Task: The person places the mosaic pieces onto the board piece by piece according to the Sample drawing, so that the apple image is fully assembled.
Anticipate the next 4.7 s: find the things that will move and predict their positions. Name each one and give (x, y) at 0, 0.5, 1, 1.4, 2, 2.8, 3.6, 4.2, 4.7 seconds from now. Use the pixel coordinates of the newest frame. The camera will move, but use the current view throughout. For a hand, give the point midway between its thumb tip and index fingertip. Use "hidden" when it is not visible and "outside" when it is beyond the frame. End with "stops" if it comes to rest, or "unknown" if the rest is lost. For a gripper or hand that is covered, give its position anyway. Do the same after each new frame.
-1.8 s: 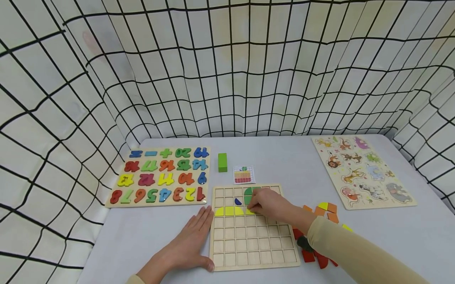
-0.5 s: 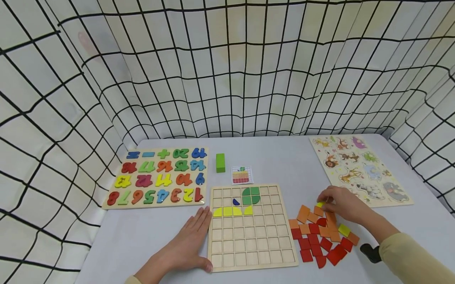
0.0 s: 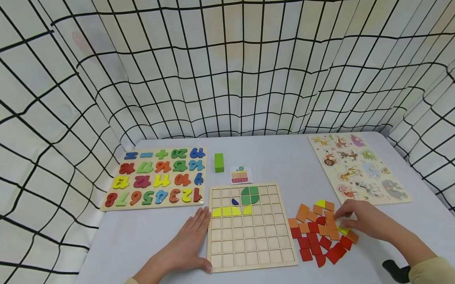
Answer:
yellow square tile: (343, 230) (344, 223) (281, 206) (257, 209) stops
yellow quarter-circle tile: (321, 204) (321, 204) (321, 204) (321, 204) (321, 204) (321, 204) (311, 195) (270, 208) (266, 209)
right hand: (325, 220) (330, 220) (272, 204) (249, 206) (248, 208) (309, 201) (298, 197) (258, 204) (257, 208)

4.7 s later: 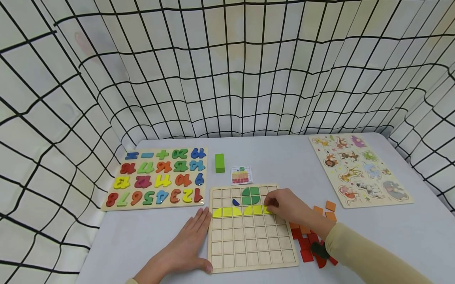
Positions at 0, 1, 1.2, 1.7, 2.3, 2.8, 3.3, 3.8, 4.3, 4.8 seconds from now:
orange square tile: (331, 206) (331, 206) (330, 206) (317, 201) (270, 220) stops
orange square tile: (318, 210) (318, 210) (318, 210) (318, 210) (318, 210) (318, 210) (318, 211) (318, 212) (319, 211) (276, 212)
right hand: (257, 208) (318, 202) (319, 206) (305, 202) (261, 216) (260, 218) (284, 204) (306, 211) (306, 209) (268, 210)

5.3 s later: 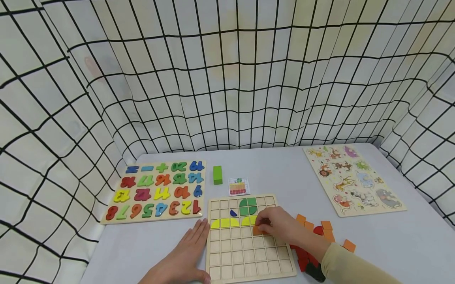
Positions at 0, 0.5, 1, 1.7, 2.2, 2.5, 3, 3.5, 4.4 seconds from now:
orange square tile: (258, 230) (265, 229) (270, 240) stops
orange square tile: (326, 226) (326, 226) (326, 226) (326, 225) (326, 225) (327, 226) (308, 216) (304, 213) (268, 224)
right hand: (248, 227) (255, 225) (260, 237) (279, 222) (312, 224) (313, 225) (296, 215) (291, 213) (260, 220)

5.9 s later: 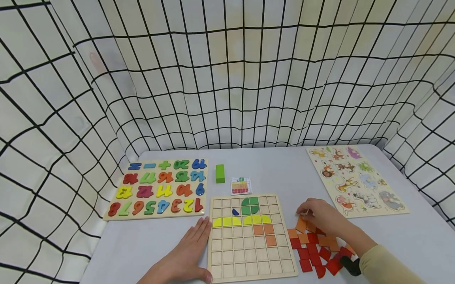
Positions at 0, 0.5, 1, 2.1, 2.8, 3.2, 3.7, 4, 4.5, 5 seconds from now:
orange square tile: (302, 221) (303, 220) (283, 219) (261, 242) stops
orange square tile: (311, 227) (311, 227) (311, 227) (311, 227) (311, 227) (311, 230) (312, 228) (288, 222) (255, 229) (249, 231)
right hand: (289, 216) (292, 220) (273, 218) (252, 237) (302, 222) (299, 228) (300, 226) (279, 220) (247, 225) (240, 229)

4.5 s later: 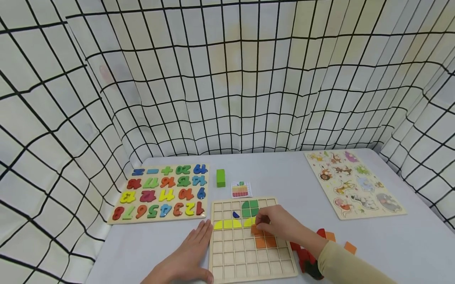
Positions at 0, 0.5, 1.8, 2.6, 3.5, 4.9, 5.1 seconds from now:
orange square tile: (299, 228) (299, 228) (299, 228) (300, 225) (251, 243) stops
right hand: (247, 226) (240, 230) (283, 227) (290, 226) (241, 241) (269, 225) (279, 231)

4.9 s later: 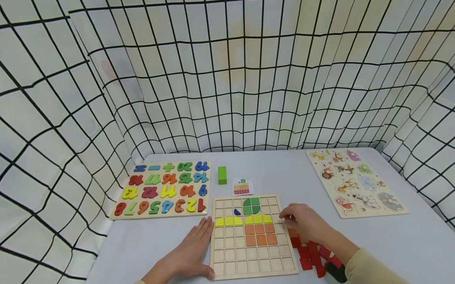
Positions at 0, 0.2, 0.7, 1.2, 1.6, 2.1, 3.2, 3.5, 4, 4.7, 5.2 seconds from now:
orange square tile: (293, 233) (293, 233) (294, 232) (258, 228) (240, 230) stops
orange square tile: (331, 235) (331, 235) (331, 235) (331, 235) (331, 235) (331, 235) (331, 235) (331, 235) (331, 234) (267, 236) (239, 241)
right hand: (270, 223) (280, 229) (282, 230) (249, 224) (231, 227) (231, 228) (298, 218) (315, 228) (320, 233) (258, 233) (232, 238)

